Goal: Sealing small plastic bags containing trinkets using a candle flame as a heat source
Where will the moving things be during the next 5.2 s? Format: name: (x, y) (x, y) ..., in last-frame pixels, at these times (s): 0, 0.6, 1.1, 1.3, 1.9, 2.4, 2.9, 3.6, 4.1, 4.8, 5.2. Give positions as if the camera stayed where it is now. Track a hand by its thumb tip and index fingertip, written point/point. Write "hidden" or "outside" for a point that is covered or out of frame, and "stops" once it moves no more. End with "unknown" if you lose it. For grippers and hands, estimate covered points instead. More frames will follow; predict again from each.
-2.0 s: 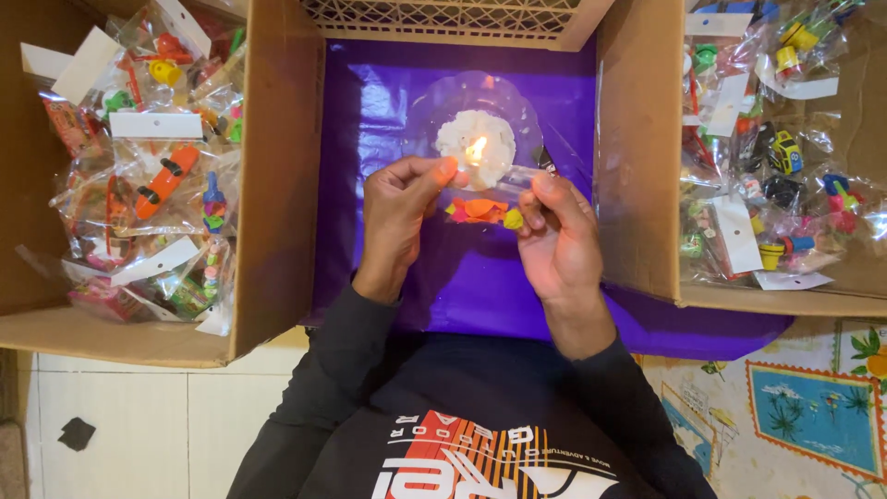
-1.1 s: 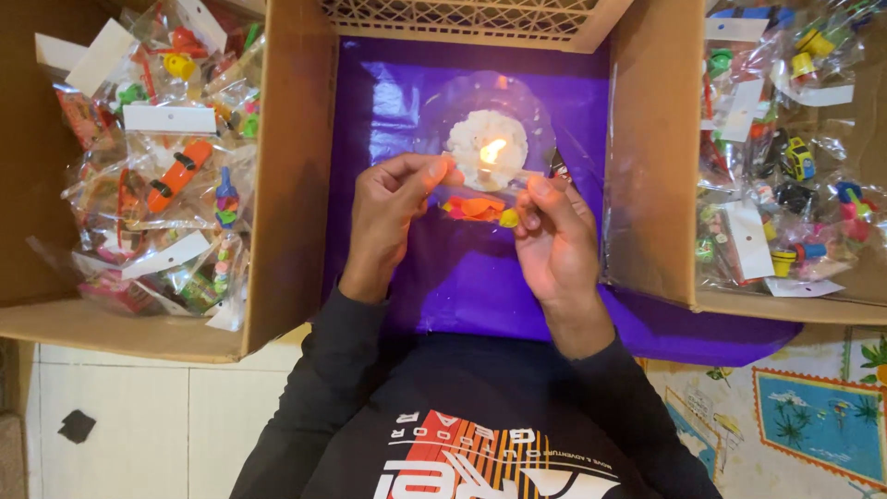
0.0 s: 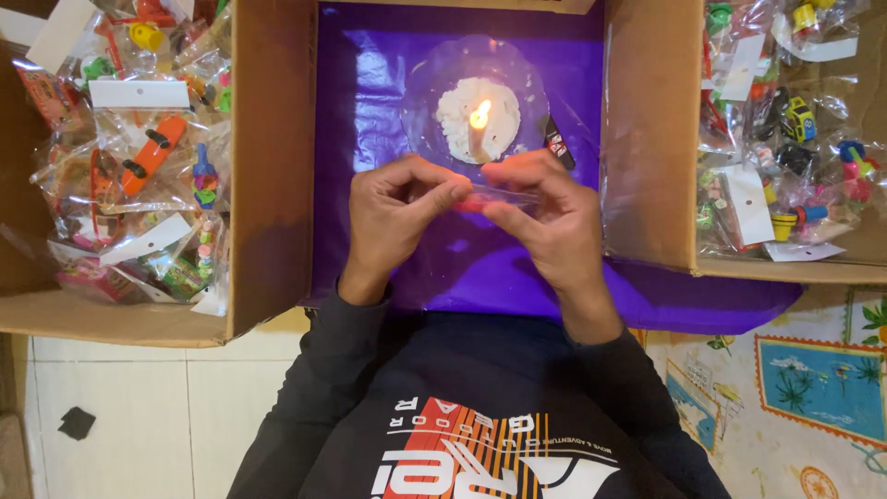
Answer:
clear bag with orange, pink and yellow toy: (475, 202) (477, 194) (467, 183) (466, 178) (485, 182) (464, 191) (464, 230) (453, 223) (451, 211) (457, 185) (445, 181)
left hand: (472, 184)/(465, 179) (462, 159)/(447, 104) (452, 124)/(446, 126) (453, 116)/(444, 119) (468, 114)/(462, 119) (439, 146)/(431, 115) (446, 209)/(437, 148) (435, 189)/(434, 182) (430, 186)/(431, 181) (430, 145)/(430, 151) (409, 138)/(410, 156)
right hand: (479, 208)/(492, 175) (506, 177)/(511, 176) (504, 163)/(513, 173) (504, 157)/(510, 168) (528, 159)/(534, 167) (497, 172)/(506, 176) (490, 217)/(502, 218) (494, 192)/(494, 194) (499, 175)/(499, 173) (501, 144)/(501, 147) (483, 135)/(485, 135)

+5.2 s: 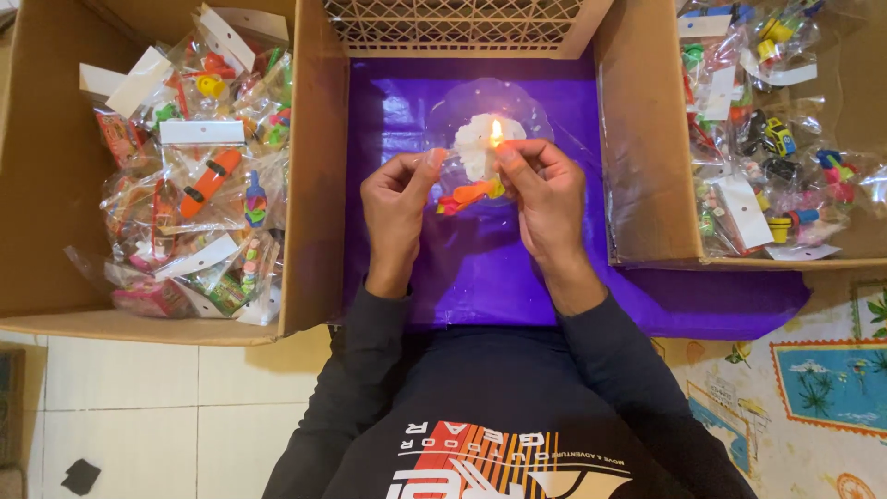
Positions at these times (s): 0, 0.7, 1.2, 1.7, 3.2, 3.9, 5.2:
clear bag with orange, pink and yellow toy: (471, 190) (489, 183) (488, 204) (491, 205) (485, 217) (488, 209) (482, 214)
left hand: (441, 152)/(440, 169) (466, 161)/(465, 166) (472, 182)/(472, 174) (468, 182)/(470, 185) (470, 190)/(474, 183) (466, 182)/(471, 178) (464, 186)/(456, 155)
right hand: (503, 149)/(504, 150) (549, 151)/(532, 144) (534, 174)/(529, 147) (519, 185)/(528, 131) (514, 180)/(512, 173) (521, 177)/(518, 170) (517, 178)/(512, 191)

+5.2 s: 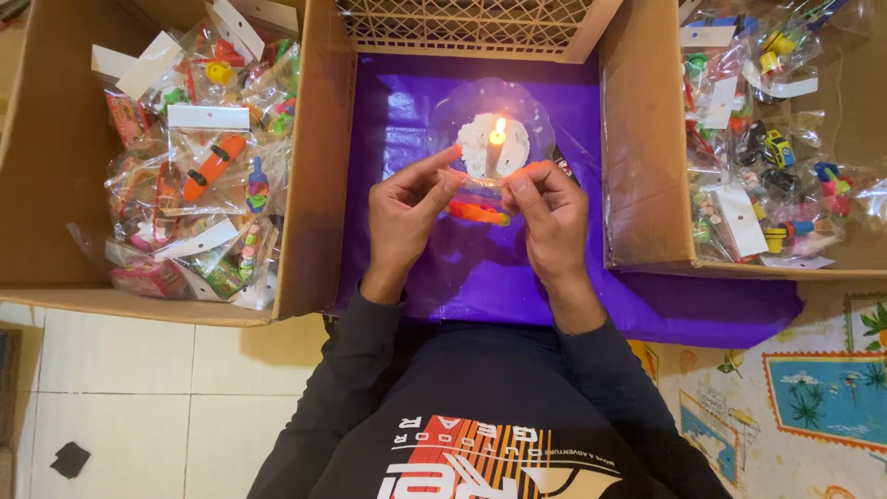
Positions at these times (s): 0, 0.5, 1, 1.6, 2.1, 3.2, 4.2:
clear bag with orange, pink and yellow toy: (478, 207) (485, 211) (471, 209) (481, 210) (491, 209) (481, 198) (473, 183)
left hand: (461, 178)/(455, 148) (471, 184)/(466, 162) (456, 179)/(454, 162) (466, 183)/(466, 166) (473, 189)/(473, 169) (451, 180)/(452, 155) (438, 157)/(431, 131)
right hand: (514, 173)/(509, 186) (518, 173)/(513, 189) (504, 178)/(500, 192) (516, 179)/(508, 187) (512, 188)/(510, 181) (513, 176)/(514, 178) (510, 155)/(520, 150)

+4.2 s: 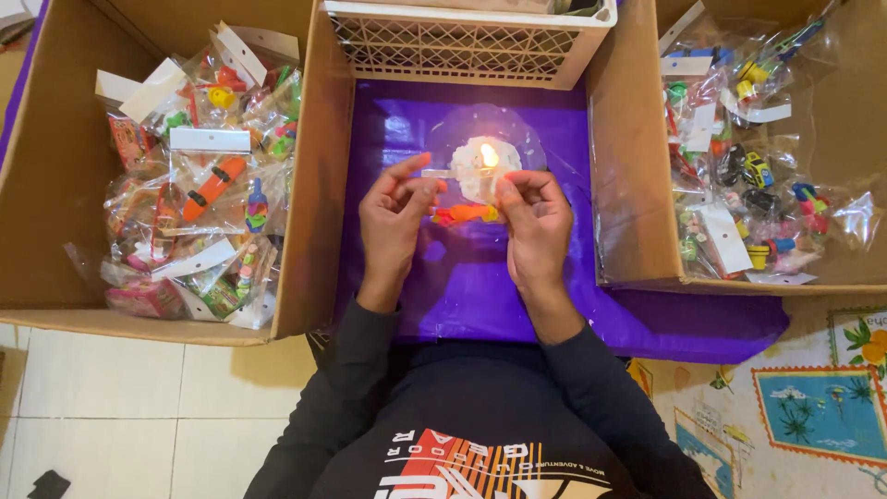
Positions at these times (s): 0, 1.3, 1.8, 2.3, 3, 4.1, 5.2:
clear bag with orange, pink and yellow toy: (467, 208) (494, 198) (512, 203) (499, 199) (476, 232) (433, 254) (198, 226)
left hand: (434, 184)/(427, 159) (463, 170)/(450, 154) (493, 170)/(470, 154) (477, 164)/(453, 153) (467, 214)/(463, 209) (418, 235)/(414, 233) (202, 240)/(192, 218)
right hand: (502, 181)/(512, 176) (532, 169)/(542, 166) (558, 182)/(568, 180) (544, 178)/(555, 176) (498, 235)/(498, 203) (455, 252)/(457, 220) (243, 333)/(227, 286)

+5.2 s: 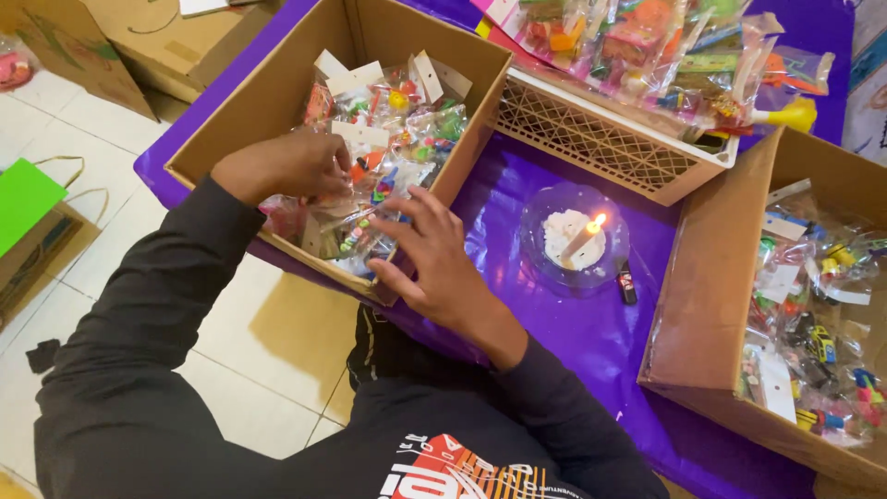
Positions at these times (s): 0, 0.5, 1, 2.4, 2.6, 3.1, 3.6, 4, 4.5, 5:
clear bag with orange, pink and yellow toy: (346, 180) (334, 195) (319, 188) stops
clear bag with orange toy camera: hidden hidden hidden hidden hidden outside outside (854, 316) (611, 300) (592, 319)
left hand: (344, 192)/(342, 174) (343, 201)/(342, 164) (350, 175)/(346, 111) (769, 403)/(774, 390) (764, 403)/(773, 390) (762, 400)/(770, 389) (763, 404)/(773, 391) (758, 335)/(757, 270) (612, 258)/(619, 244) (598, 294)/(604, 245)
right hand: (372, 264)/(376, 225) (378, 264)/(380, 244) (384, 263)/(380, 230) (727, 292)/(733, 227) (743, 283)/(738, 249) outside outside (878, 345)/outside (660, 356)/(651, 299) (638, 312)/(640, 301)

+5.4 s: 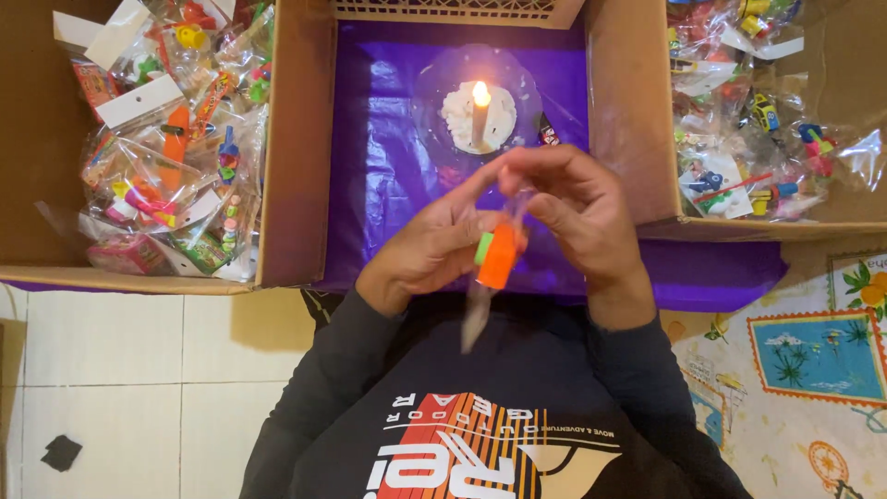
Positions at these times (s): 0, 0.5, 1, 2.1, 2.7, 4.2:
clear bag with orange toy camera: (495, 255) (500, 234) (478, 235) (480, 262) stops
left hand: (493, 220)/(511, 163) (488, 217)/(494, 203) (478, 213)/(482, 198) (464, 219)/(461, 212) (455, 226)/(464, 223) (447, 238)/(460, 224)
right hand: (532, 199)/(519, 150) (511, 201)/(512, 175) (494, 208)/(497, 197) (494, 224)/(507, 210) (492, 226)/(479, 218) (504, 226)/(492, 217)

